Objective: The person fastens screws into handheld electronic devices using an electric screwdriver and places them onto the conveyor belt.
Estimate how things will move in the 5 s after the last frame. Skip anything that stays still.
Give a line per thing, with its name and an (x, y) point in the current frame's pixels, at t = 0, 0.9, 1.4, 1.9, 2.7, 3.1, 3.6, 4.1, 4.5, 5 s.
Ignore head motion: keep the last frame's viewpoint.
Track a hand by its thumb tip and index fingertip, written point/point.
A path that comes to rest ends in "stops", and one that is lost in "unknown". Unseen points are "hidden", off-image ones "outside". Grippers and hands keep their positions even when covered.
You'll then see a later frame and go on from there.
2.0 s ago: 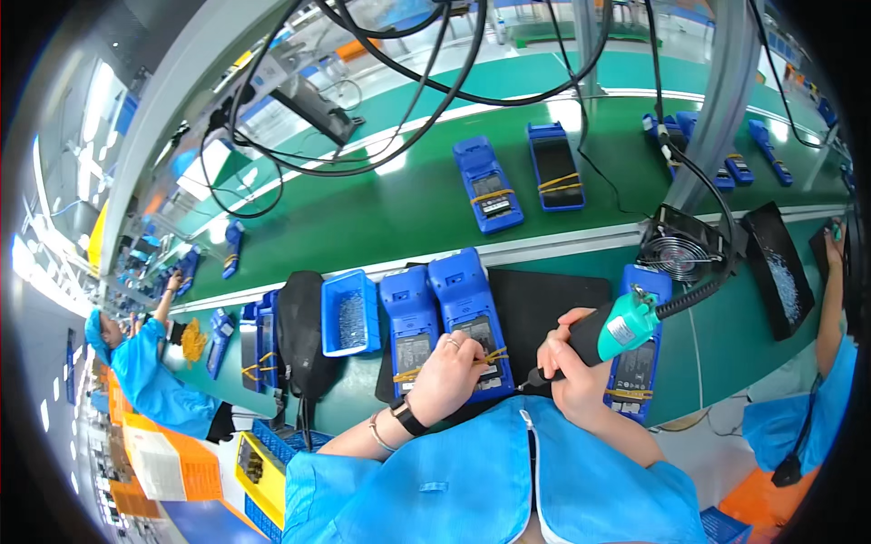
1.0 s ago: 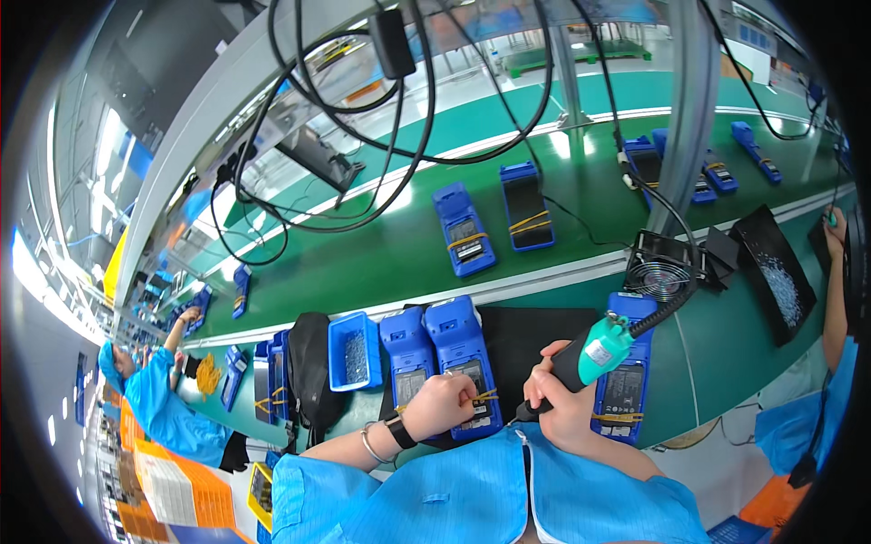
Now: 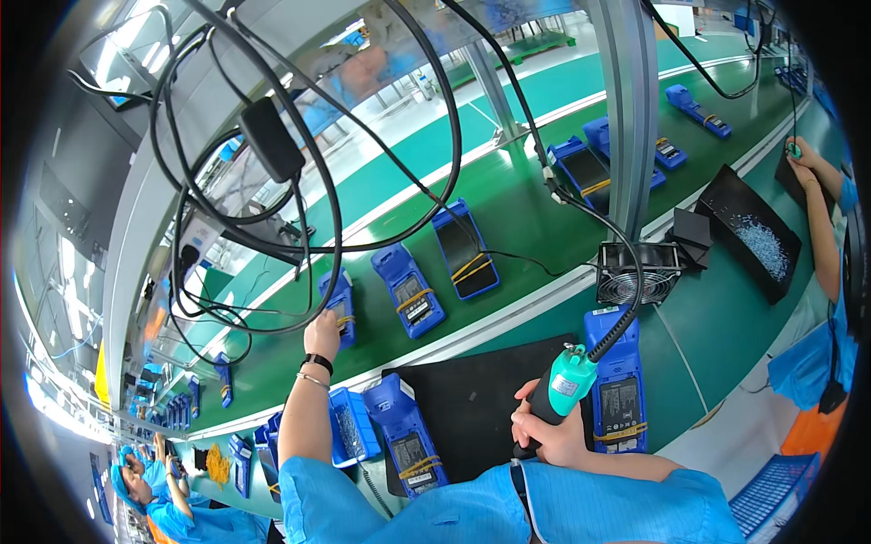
teal and black electric screwdriver: (561, 388) (568, 403) (613, 415) (574, 404) (558, 427) (557, 420) (580, 435) (587, 441) stops
blue handheld terminal with rubber band: (338, 307) (330, 330) stops
blue handheld terminal with rubber band: (465, 249) (428, 301) (473, 401) stops
left hand: (333, 322)/(333, 324) (411, 306)/(434, 294) (474, 437)/(420, 400) (504, 458)/(498, 430) (507, 460)/(500, 431) (503, 459)/(499, 431) stops
right hand: (513, 418)/(517, 396) (515, 421)/(523, 402) (547, 409)/(557, 384) (512, 401)/(513, 375) (490, 415)/(492, 400) (493, 413)/(492, 399) (528, 429)/(528, 405) (531, 440)/(534, 417) (528, 440)/(529, 417) (526, 443)/(525, 421)

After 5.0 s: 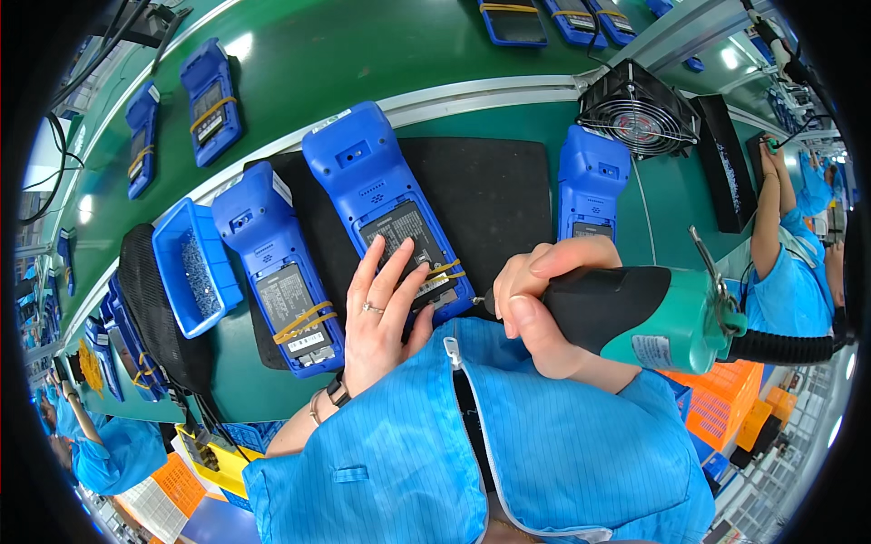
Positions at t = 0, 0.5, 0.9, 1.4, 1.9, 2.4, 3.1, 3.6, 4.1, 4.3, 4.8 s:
teal and black electric screwdriver: (626, 316) (624, 321) (621, 324) (621, 333) (641, 320) (648, 317) (600, 370) (612, 306) (664, 306) (624, 296) (526, 286)
left hand: (420, 311)/(424, 268) (419, 311)/(424, 270) (420, 312)/(424, 269) (421, 311)/(426, 270) (421, 309)/(426, 267) (423, 306)/(425, 266) (424, 306)/(423, 266) (432, 309)/(423, 264) (431, 328)/(424, 292) (407, 349)/(405, 323) (403, 351)/(412, 319)
right hand: (507, 298)/(533, 262) (500, 304)/(524, 281) (499, 300)/(525, 284) (498, 308)/(523, 294) (520, 292)/(548, 272) (532, 295)/(564, 249) (469, 330)/(489, 317) (478, 294)/(506, 312) (503, 278)/(528, 204) (435, 277)/(440, 200) (395, 270)/(380, 212)

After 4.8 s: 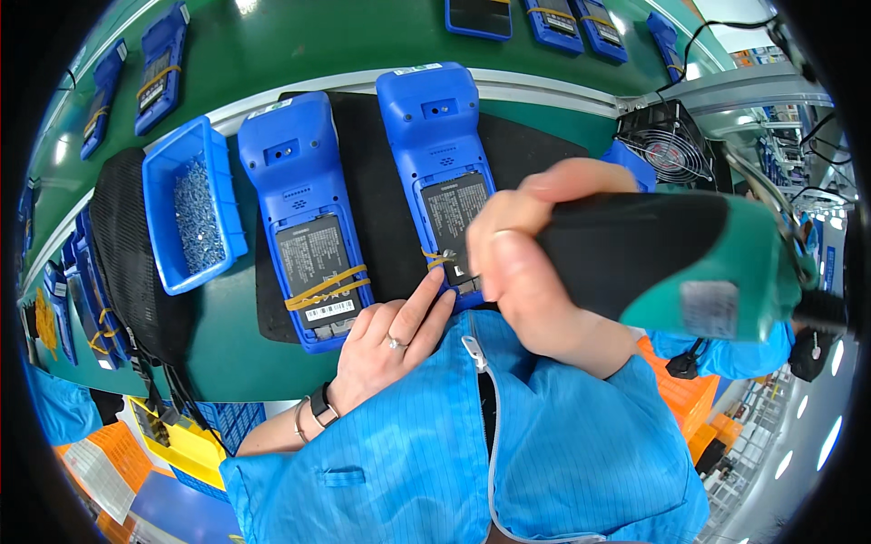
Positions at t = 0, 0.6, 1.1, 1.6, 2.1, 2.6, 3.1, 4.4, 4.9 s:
teal and black electric screwdriver: (653, 265) (643, 265) (628, 314) (607, 337) (633, 322) (698, 361) (639, 355) (629, 369) (627, 368)
left hand: (424, 329)/(446, 296) (430, 308)/(448, 290) (431, 310)/(450, 291) (427, 317)/(442, 304) (438, 316)/(453, 288) (445, 317)/(446, 286) (444, 312)/(441, 280) (443, 317)/(440, 281) (441, 318)/(440, 282)
right hand: (502, 237)/(530, 175) (504, 241)/(541, 171) (467, 272)/(498, 207) (436, 290)/(463, 266) (466, 274)/(497, 250) (572, 343)/(651, 298) (514, 332)/(551, 299) (479, 339)/(521, 306) (475, 345)/(508, 310)

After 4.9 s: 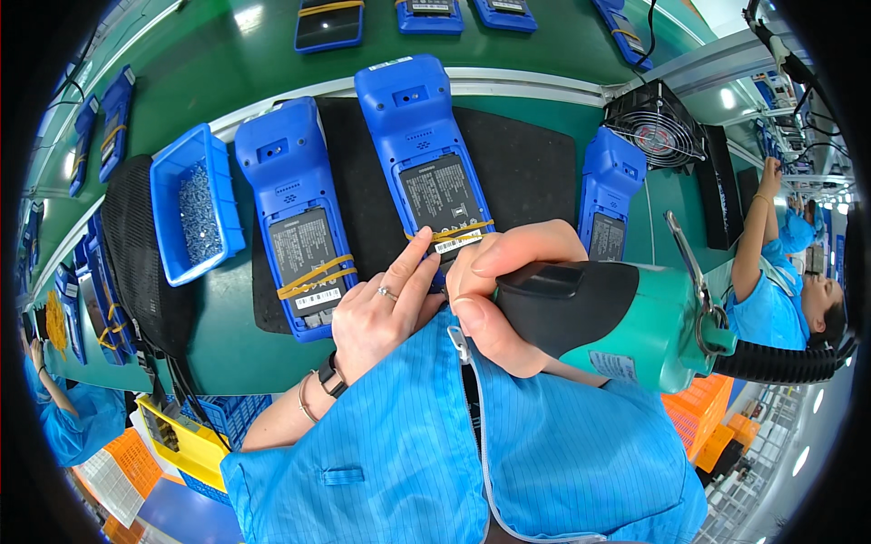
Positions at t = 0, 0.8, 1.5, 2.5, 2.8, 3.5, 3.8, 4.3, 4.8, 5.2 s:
teal and black electric screwdriver: (603, 317) (610, 324) (557, 374) (668, 290) (659, 263) (640, 256) (634, 251) (619, 236) (628, 227) (625, 222)
blue handheld terminal with rubber band: (423, 170) (423, 170) (423, 170) (423, 170) (417, 171) (424, 145) (430, 131) (464, 44) outside outside
left hand: (431, 298)/(427, 260) (411, 307)/(409, 269) (408, 307)/(413, 264) (417, 306)/(419, 250) (459, 286)/(463, 217) (447, 187)/(455, 102) (436, 180)/(431, 88) (466, 75)/(464, 1) (472, 2)/outside (236, 44)/(193, 52)
right hand: (450, 304)/(469, 256) (445, 312)/(479, 245) (410, 318)/(425, 294) (581, 260)/(618, 216) (591, 240)/(625, 209) (579, 254)/(604, 221) (577, 253)/(600, 219) (564, 240)/(580, 209) (578, 230)/(583, 194) (573, 228)/(576, 190)

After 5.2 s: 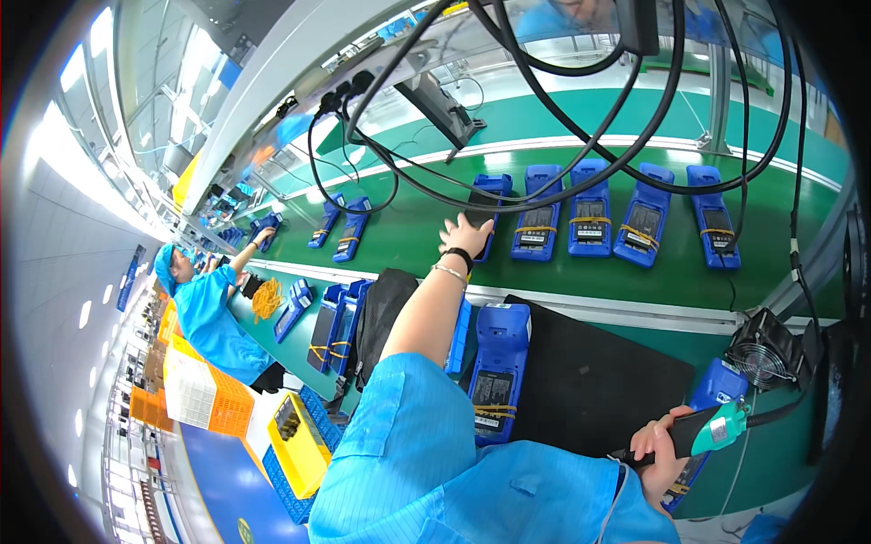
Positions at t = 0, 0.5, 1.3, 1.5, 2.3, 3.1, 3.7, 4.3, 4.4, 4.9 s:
teal and black electric screwdriver: (701, 432) (704, 430) (705, 494) (698, 480) (699, 448) (688, 436) (690, 419) (699, 476) (696, 474) (683, 477)
blue handheld terminal with rubber band: (483, 214) (471, 208) (597, 382) (596, 380) (592, 370) stops
left hand: (494, 222)/(463, 211) (482, 225)/(456, 205) (571, 415)/(568, 365) (562, 452)/(581, 417) (584, 452)/(606, 406) (586, 453)/(607, 403) stops
right hand: (657, 430)/(676, 403) (662, 427)/(678, 403) (668, 455)/(706, 438) (658, 444)/(684, 424) (653, 408)/(675, 386) (637, 397)/(657, 377) (628, 386)/(641, 379) (654, 440)/(679, 420) (651, 439)/(675, 419) (639, 438)/(657, 420)

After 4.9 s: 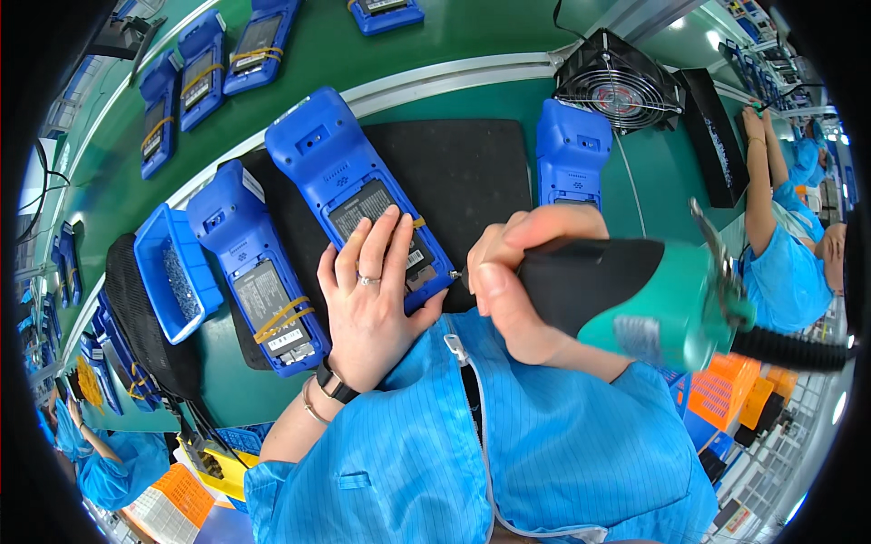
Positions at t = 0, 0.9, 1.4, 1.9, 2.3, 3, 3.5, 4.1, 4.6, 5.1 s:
teal and black electric screwdriver: (612, 296) (624, 291) (662, 285) (622, 266) (633, 267) (646, 281) (649, 280) (645, 280) (630, 277) (645, 279)
left hand: (425, 294)/(408, 220) (437, 291)/(422, 219) (426, 296)/(414, 223) (420, 301)/(415, 241) stops
right hand: (488, 261)/(505, 224) (495, 265)/(517, 243) (522, 256)/(558, 208) (504, 252)/(536, 193) (513, 249)/(543, 194) (519, 256)/(547, 197) (517, 255)/(548, 194) (512, 252)/(541, 196) (503, 255)/(529, 201) (511, 255)/(539, 199)

